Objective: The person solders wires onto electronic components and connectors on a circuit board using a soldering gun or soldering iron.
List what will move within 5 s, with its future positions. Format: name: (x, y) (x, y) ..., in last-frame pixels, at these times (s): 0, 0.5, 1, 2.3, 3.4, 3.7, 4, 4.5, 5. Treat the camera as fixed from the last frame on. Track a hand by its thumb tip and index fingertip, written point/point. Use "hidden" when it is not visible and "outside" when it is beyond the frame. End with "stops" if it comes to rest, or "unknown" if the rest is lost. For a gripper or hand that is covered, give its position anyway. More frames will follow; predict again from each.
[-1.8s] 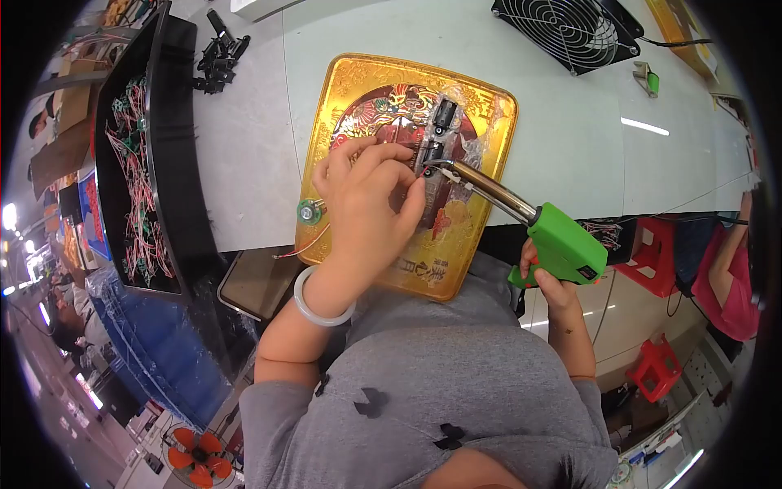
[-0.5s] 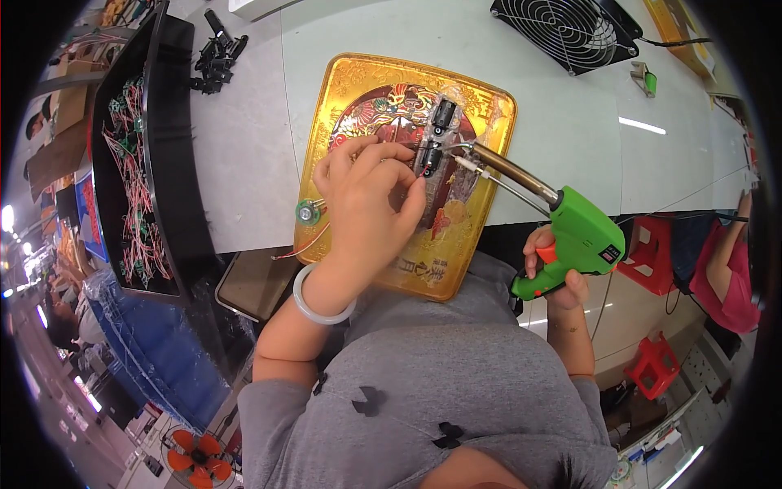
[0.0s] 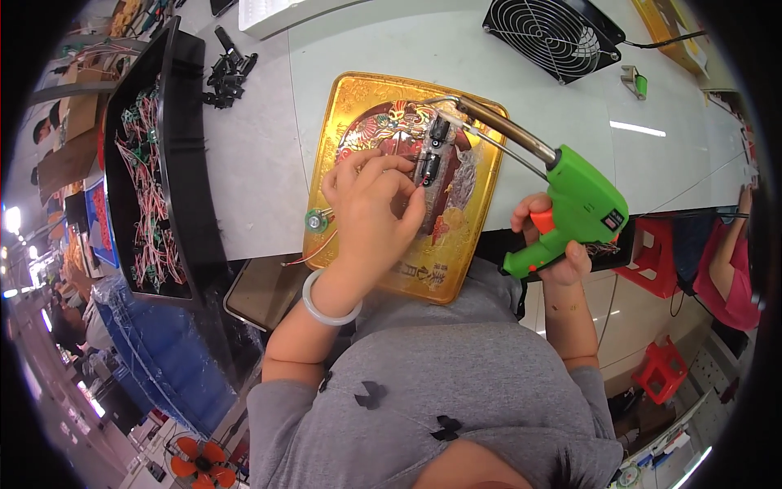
green soldering gun: (577, 196) (558, 158) (555, 152) (563, 160) (527, 165) (529, 158) (548, 171) (549, 242) (513, 252)
green circuit board with wires: (318, 221) (374, 162) (379, 180) hidden hidden hidden hidden hidden hidden
green circuit board with wires: hidden hidden hidden hidden outside hidden hidden (417, 333) hidden
left hand: (414, 195)/(407, 193) (380, 179)/(360, 158) (382, 193)/(367, 171) (170, 17)/(170, 14) outside unknown
right hand: (578, 246)/(531, 202) (571, 210)/(519, 175) (563, 203)/(514, 166) (560, 211)/(523, 169) (520, 223)/(495, 170) (514, 220)/(500, 162) (535, 228)/(512, 167) (457, 330)/(467, 240) (453, 310)/(450, 272)

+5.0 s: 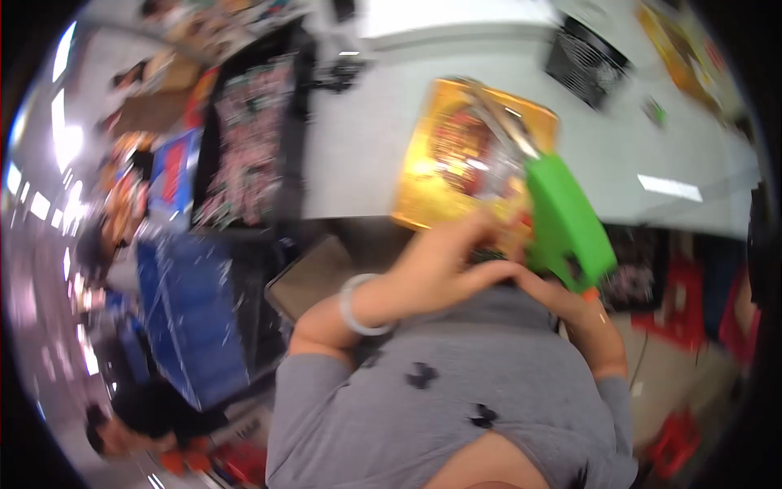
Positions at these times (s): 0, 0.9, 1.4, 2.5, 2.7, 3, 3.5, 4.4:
green soldering gun: (562, 218) (616, 202) (619, 191) (603, 207) stops
left hand: (507, 268)/(502, 240) (443, 185)/(436, 180) (495, 121)/(488, 124) (496, 137)/(490, 145) stops
right hand: (512, 270)/(514, 230) (564, 238)/(573, 197) (603, 227)/(588, 189) (594, 239)/(579, 209) (593, 239)/(575, 214) (591, 235)/(575, 217) (589, 235)/(576, 217) (587, 232)/(569, 229)

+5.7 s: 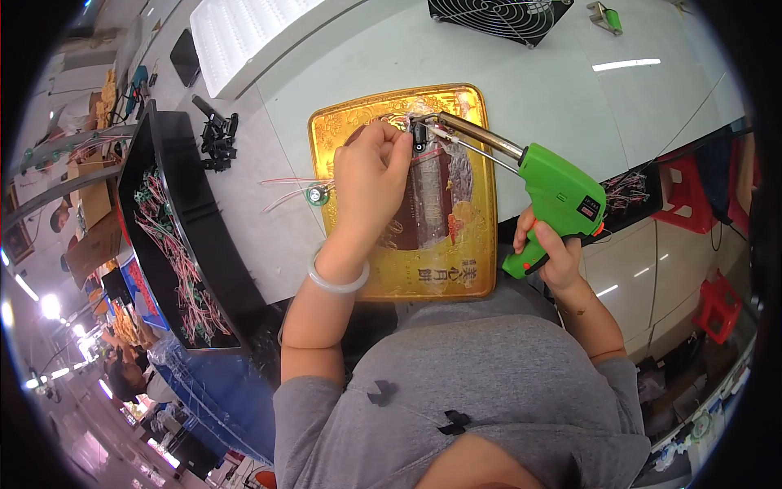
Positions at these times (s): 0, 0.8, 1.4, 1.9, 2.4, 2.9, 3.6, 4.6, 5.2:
green soldering gun: (556, 189) (568, 154) (542, 137) (540, 177) (591, 202) (585, 204) (577, 186) (566, 176) (563, 179)
gold tin lid: (402, 192) (402, 192) (407, 197) (400, 210) stops
green circuit board with wires: (318, 193) (318, 193) (317, 194) (311, 193) (308, 193) (305, 192) (313, 187) (302, 193) (303, 194)
left hand: (407, 138)/(400, 152) (407, 140)/(399, 151) (401, 140)/(397, 148) (399, 150)/(396, 157) (403, 170)/(402, 154) (404, 185)/(404, 177) (398, 184)/(397, 183) stops
right hand: (539, 223)/(524, 227) (573, 204)/(523, 169) (541, 199)/(499, 161) (525, 243)/(494, 195) (565, 263)/(540, 208) (576, 255)/(544, 208) (584, 239)/(544, 191) (580, 216)/(547, 210) (569, 221)/(544, 213)

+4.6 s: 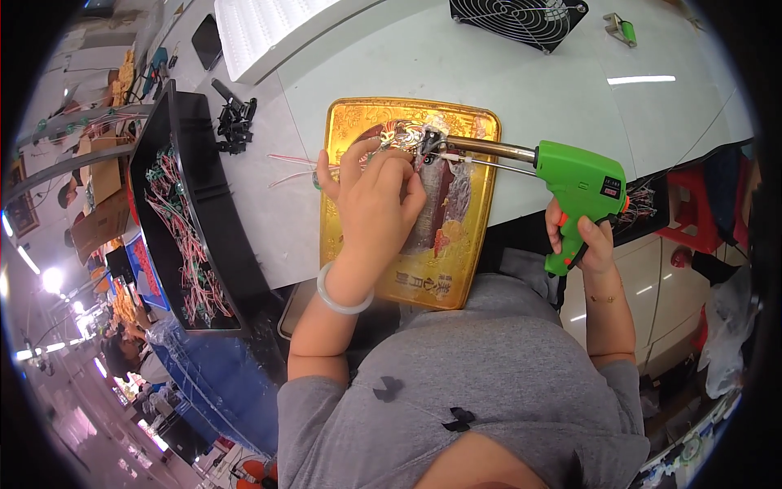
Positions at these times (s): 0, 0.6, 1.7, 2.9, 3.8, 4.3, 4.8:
green soldering gun: (575, 178) (572, 182) (585, 182) (572, 191) (569, 190) (580, 187) (555, 140)
right hand: (587, 219)/(555, 212) (576, 223)/(551, 215) (588, 225)/(552, 206) (573, 234)/(546, 219) (567, 230)/(547, 225) (583, 231)/(547, 209) (571, 194)/(514, 162)

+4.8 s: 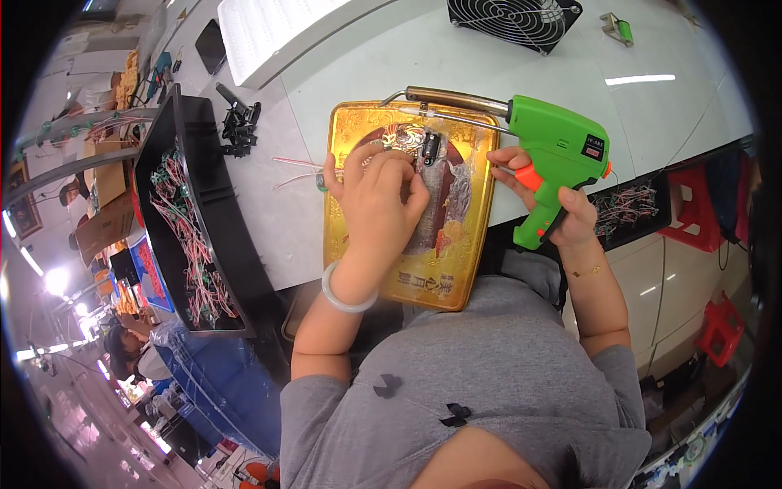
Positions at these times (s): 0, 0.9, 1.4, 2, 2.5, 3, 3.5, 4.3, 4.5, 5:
green soldering gun: (552, 141) (553, 137) (554, 131) (559, 127) (556, 125) (557, 124) (561, 125) (543, 130) stops
gold tin lid: (411, 203) (408, 203) (416, 194) (406, 197) (409, 196) (406, 185) (413, 172) stops
green circuit board with wires: (321, 180) (319, 183) (373, 156) (126, 245) hidden hidden hidden hidden hidden hidden
black plastic connector: (430, 148) (430, 148) (430, 148) (150, 225) hidden hidden hidden hidden hidden hidden
left hand: (412, 177)/(408, 177) (412, 180)/(408, 172) (374, 164)/(362, 150) (119, 261)/(123, 253) (150, 164)/(154, 166) (320, 263)/(306, 204) (311, 175)/(306, 139) outside outside outside
right hand: (569, 193)/(512, 163) (570, 184)/(517, 159) (563, 174)/(516, 141) (574, 164)/(528, 139) (568, 165)/(527, 145) (569, 170)/(523, 143) (571, 174)/(529, 141) (553, 183)/(521, 154) stops

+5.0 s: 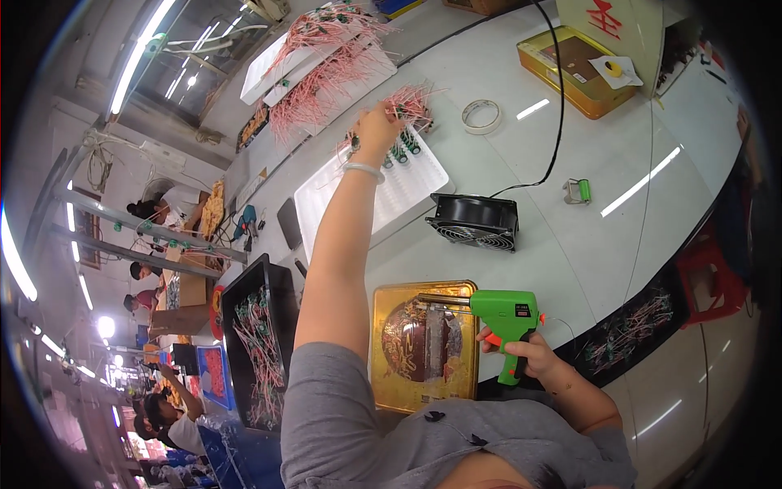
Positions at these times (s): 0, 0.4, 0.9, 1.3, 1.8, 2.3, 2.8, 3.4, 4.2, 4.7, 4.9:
green soldering gun: (501, 313) (500, 313) (498, 310) (504, 319) (502, 321) (473, 368) (481, 382) (575, 380) (565, 234) (557, 241) (557, 241)
gold tin lid: (425, 346) (425, 346) (425, 346) (425, 346) (425, 346) (425, 346) (425, 346) (425, 346) (426, 344) (419, 336) (420, 329)
green circuit board with wires: hidden (398, 118) (283, 111) (232, 206) (333, 404) (432, 415) (438, 412) (308, 217) (343, 221) stops
left hand: (398, 124)/(386, 113) (393, 129)/(390, 129) (292, 116)/(289, 120) (238, 213)/(231, 208) (333, 415)/(329, 414) (431, 426)/(421, 424) (437, 425)/(434, 416) (311, 191)/(316, 192) (405, 394)/(373, 373) (394, 379)/(364, 355) (385, 364)/(361, 335)
right hand: (506, 349)/(487, 329) (501, 350)/(483, 330) (503, 347)/(482, 328) (509, 347)/(491, 327) (519, 342)/(497, 317) (447, 411)/(454, 363) (457, 412)/(459, 372) (552, 397)/(555, 354) (592, 257)/(587, 209) (594, 259)/(598, 214) (596, 298)/(607, 264)

